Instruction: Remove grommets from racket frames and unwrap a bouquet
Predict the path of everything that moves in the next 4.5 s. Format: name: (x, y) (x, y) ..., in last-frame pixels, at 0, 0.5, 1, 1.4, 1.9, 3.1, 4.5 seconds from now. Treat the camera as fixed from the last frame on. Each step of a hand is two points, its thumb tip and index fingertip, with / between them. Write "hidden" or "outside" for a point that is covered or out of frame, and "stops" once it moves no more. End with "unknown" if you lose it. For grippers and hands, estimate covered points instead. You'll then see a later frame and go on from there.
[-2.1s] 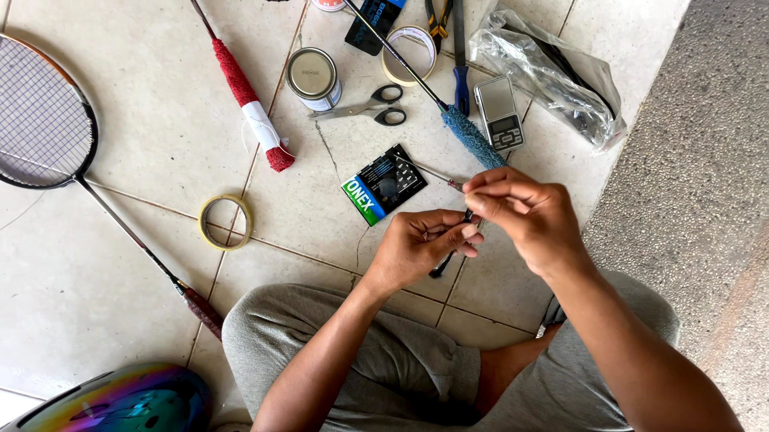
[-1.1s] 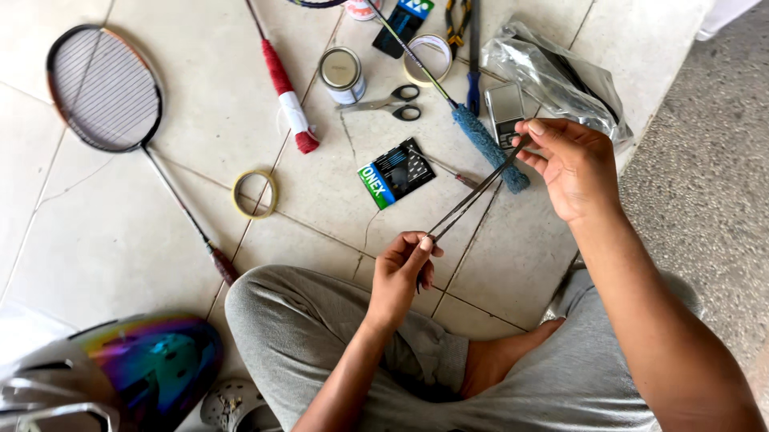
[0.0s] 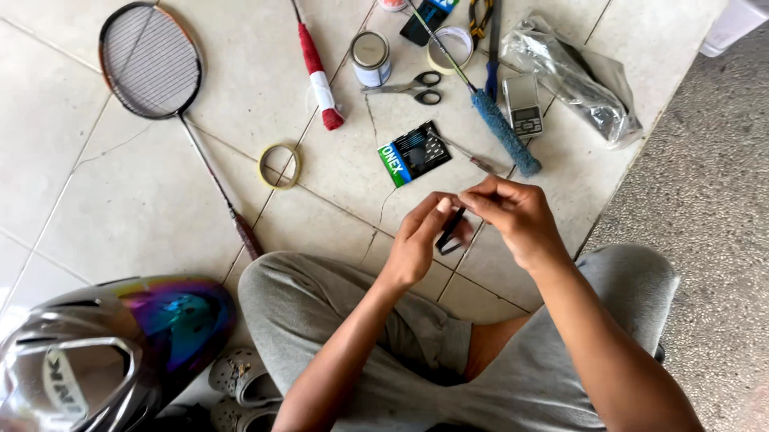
thin black fiber strips: (451, 228) (452, 207) (451, 204) (458, 200) (438, 211) (394, 247) (398, 236)
black-handled scissors: (406, 89) (406, 89) (406, 89) (406, 89) (406, 89) (406, 89) (542, 165)
left hand: (455, 209)/(473, 205) (408, 183)/(393, 148) (391, 176)/(368, 138) (458, 173)/(469, 167) (452, 182)/(443, 168) (417, 188)/(411, 182) (426, 207)/(431, 184)
right hand: (462, 200)/(461, 201) (478, 158)/(479, 155) (477, 159)/(477, 155) (475, 158)/(475, 153) (456, 162)/(454, 159) (429, 93)/(428, 73) (557, 187)/(550, 199)

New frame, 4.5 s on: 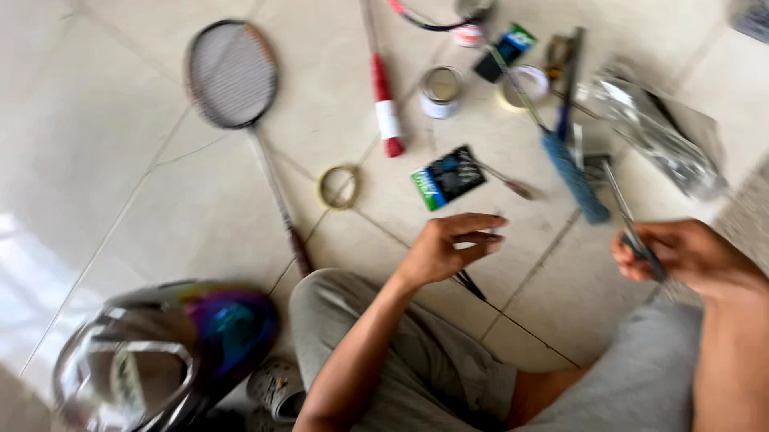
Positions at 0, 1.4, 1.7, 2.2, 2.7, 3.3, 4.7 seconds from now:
thin black fiber strips: (465, 276) (513, 238) (509, 239) (522, 239) (527, 241) (529, 241) (519, 243)
black-handled scissors: (625, 218) (594, 263) (594, 257) (559, 259) (558, 259) (554, 260) (561, 258)
left hand: (499, 252)/(508, 229) (516, 242)/(532, 211) (510, 238)/(524, 209) (519, 250)/(537, 221) (524, 254)/(543, 225) (529, 255)/(545, 225) (521, 256)/(534, 225)
right hand: (639, 246)/(627, 255) (618, 298)/(635, 282) (614, 297)/(642, 274) (588, 297)/(615, 274) (583, 294)/(613, 272) (579, 294)/(608, 274) (586, 287)/(618, 280)

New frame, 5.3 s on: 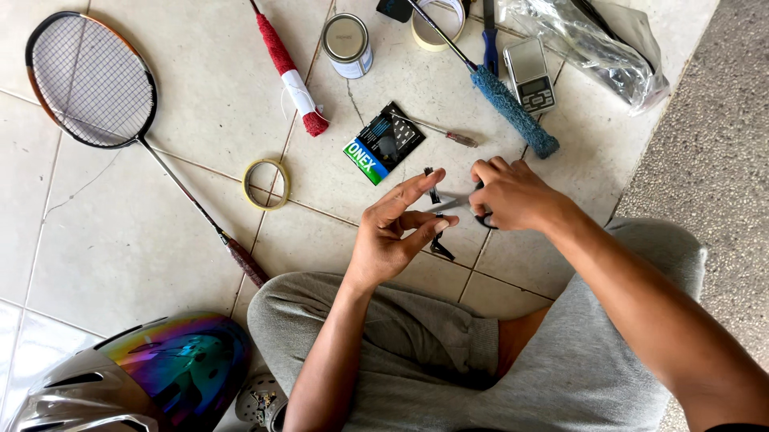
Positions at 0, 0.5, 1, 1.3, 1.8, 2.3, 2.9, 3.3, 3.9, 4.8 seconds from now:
thin black fiber strips: (437, 230) (439, 219) (444, 217) (451, 223) (451, 216) (456, 216) (459, 225) (456, 229) (454, 224) (450, 207)
left hand: (443, 222)/(438, 174) (448, 217)/(448, 173) (455, 216)/(452, 168) (463, 216)/(458, 171) (455, 205)/(425, 180) (453, 208)/(435, 173) (450, 223)/(438, 160) (456, 198)/(474, 199) (458, 202)/(471, 196) (455, 197)/(461, 190)
right hand: (490, 222)/(491, 216) (456, 210)/(448, 201) (455, 211)/(450, 204) (466, 207)/(461, 200) (462, 209)/(460, 204) (461, 195)/(459, 190) (463, 194)/(464, 192) (461, 198)/(464, 197) (460, 193)/(461, 187) (466, 188)/(462, 187)

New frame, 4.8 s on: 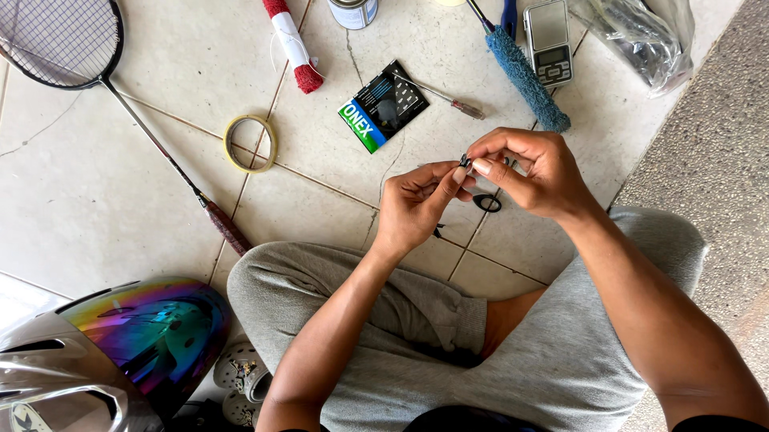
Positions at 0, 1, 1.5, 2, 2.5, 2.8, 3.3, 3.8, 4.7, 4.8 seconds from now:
thin black fiber strips: (457, 182) (461, 174) (460, 172) (454, 206) (471, 194) (469, 200) (438, 174) (433, 180) (462, 204) (462, 204)
black-handled scissors: (464, 181) (464, 181) (464, 181) (464, 181) (464, 181) (464, 181) (463, 181) (490, 198) (498, 198) (498, 197)
left hand: (463, 172)/(469, 165) (461, 170)/(464, 161) (462, 169)/(467, 161) (472, 180)/(481, 178) (448, 193)/(475, 163) (442, 191)/(488, 172) (416, 184)/(442, 148) (437, 191)/(437, 151) (467, 214)/(474, 181) (465, 214)/(475, 182)
right hand: (477, 162)/(472, 161) (474, 153)/(471, 160) (481, 152)/(466, 153) (474, 163)/(468, 162) (480, 150)/(482, 149) (470, 153)/(473, 151) (494, 204)/(503, 172) (524, 203)/(527, 202) (526, 227)/(546, 202) (523, 227)/(545, 202)

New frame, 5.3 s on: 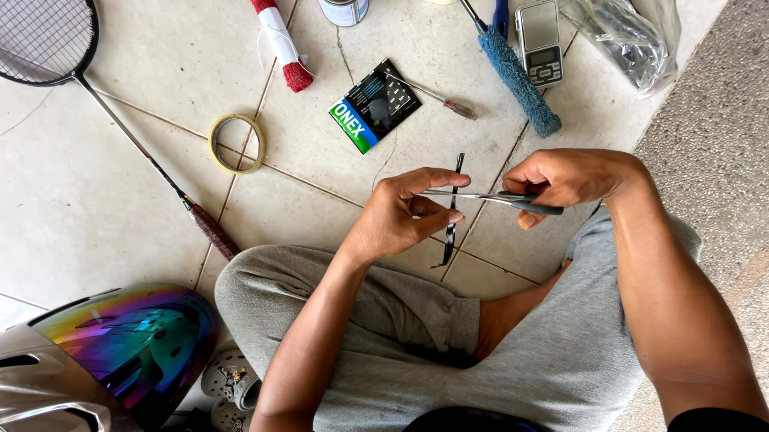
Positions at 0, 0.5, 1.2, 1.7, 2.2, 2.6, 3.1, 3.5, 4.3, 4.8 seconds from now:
thin black fiber strips: (453, 206) (447, 207) (438, 191) (447, 195) (449, 199) (450, 210) (462, 188) (467, 201) (448, 196) (446, 189)
black-handled scissors: (488, 198) (495, 197) (453, 185) (444, 199) stops
left hand: (460, 218)/(466, 184) (455, 218)/(460, 182) (443, 201)/(448, 150) (454, 208)/(457, 154) (453, 217)/(459, 158) (455, 226)/(466, 165) (455, 195)/(467, 168) (455, 207)/(467, 180) (459, 176)/(466, 172) (453, 165)/(457, 159)
right hand: (517, 228)/(540, 201) (523, 227)/(553, 199) (476, 215)/(485, 203) (460, 191)/(437, 184) (458, 194)/(442, 185) (454, 204)/(442, 199) (473, 166)/(468, 163) (469, 167)/(465, 161) (461, 180)/(458, 175) (452, 158)/(450, 151)

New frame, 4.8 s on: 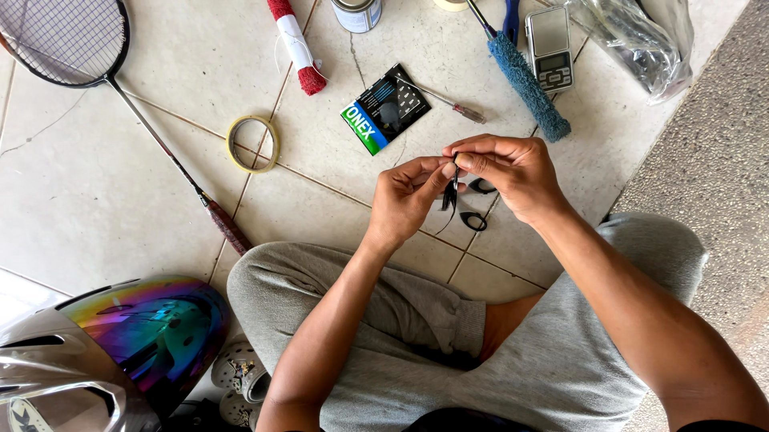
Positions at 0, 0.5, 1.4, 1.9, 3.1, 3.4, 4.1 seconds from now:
thin black fiber strips: (451, 190) (444, 192) (441, 192) (440, 192) (455, 194) (436, 182) (428, 187)
black-handled scissors: (447, 202) (447, 202) (447, 202) (447, 202) (447, 202) (453, 199) (540, 185)
left hand: (458, 166)/(462, 161) (455, 166)/(461, 165) (453, 165)/(458, 165) (452, 166)/(458, 166) (435, 190)/(471, 179) (417, 178)/(442, 158) (435, 180)/(433, 158)
right hand: (457, 160)/(456, 153) (457, 171)/(450, 142) (465, 158)/(448, 148) (468, 163)/(450, 141) (464, 161)/(465, 153) (469, 213)/(483, 186) (574, 200)/(567, 200)

